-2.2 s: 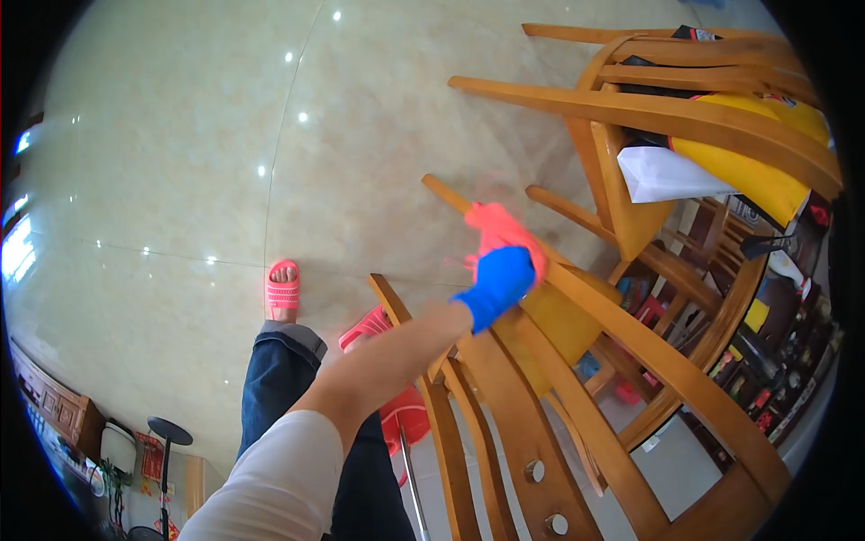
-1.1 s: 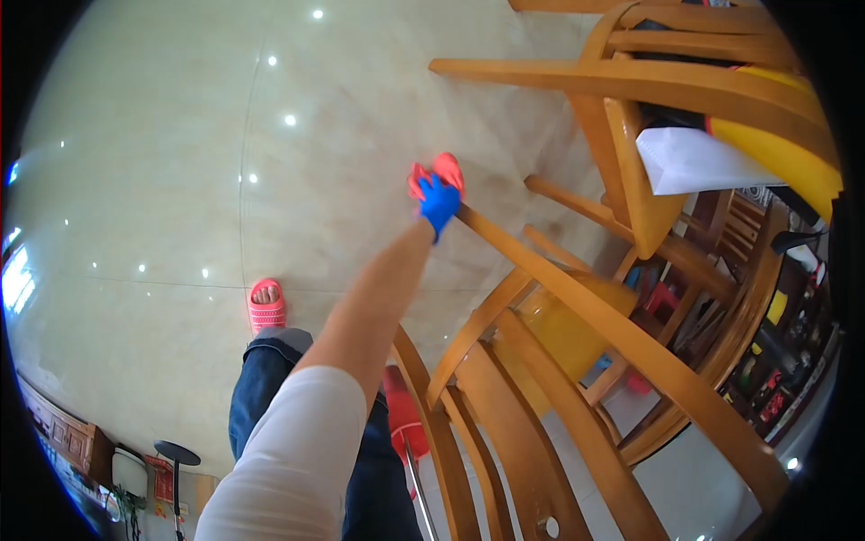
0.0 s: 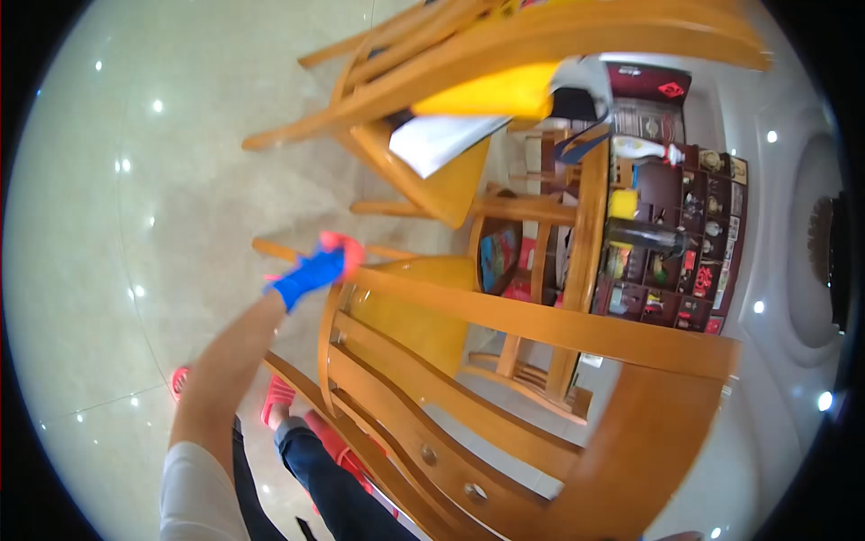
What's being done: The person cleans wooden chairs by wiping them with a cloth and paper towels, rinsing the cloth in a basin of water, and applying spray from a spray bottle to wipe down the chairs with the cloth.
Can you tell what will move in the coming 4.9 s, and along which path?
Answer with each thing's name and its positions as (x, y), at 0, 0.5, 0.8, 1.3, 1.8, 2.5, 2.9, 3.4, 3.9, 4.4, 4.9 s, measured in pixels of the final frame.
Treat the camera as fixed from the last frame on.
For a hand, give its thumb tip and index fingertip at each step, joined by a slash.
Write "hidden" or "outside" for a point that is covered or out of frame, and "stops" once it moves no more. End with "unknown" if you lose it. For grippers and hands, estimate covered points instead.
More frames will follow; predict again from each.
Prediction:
pink cleaning cloth: (341, 254) (560, 295) (591, 298) (513, 305) (454, 407) (395, 415) (350, 485) (394, 493) (396, 473) (440, 523) (297, 394)
left hand: (351, 252)/(354, 259) (544, 339)/(550, 310) (597, 371)/(609, 338) (505, 334)/(514, 291) (424, 470)/(418, 457) (412, 473)/(410, 448) (376, 493)/(384, 484) (417, 514)/(421, 493) (433, 503)/(434, 492) outside/(476, 534) (317, 398)/(315, 392)
right hand: (567, 516)/(573, 490) outside/(601, 521) outside/(596, 526) (603, 526)/(614, 488) (614, 533)/(616, 485) (625, 517)/(606, 482) (618, 528)/(592, 499) (609, 538)/(590, 514) outside/(587, 515) (623, 520)/(598, 497) outside/(636, 504)

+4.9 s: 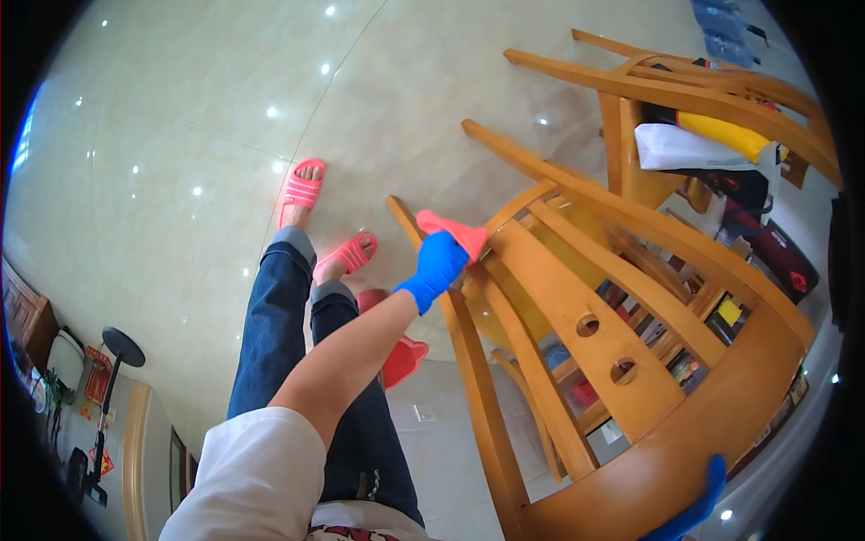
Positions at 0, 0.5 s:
pink cleaning cloth: (456, 234) (552, 170)
left hand: (472, 249)/(470, 245) (532, 184)/(539, 174)
right hand: (665, 502)/(709, 469) (684, 475)/(710, 461)

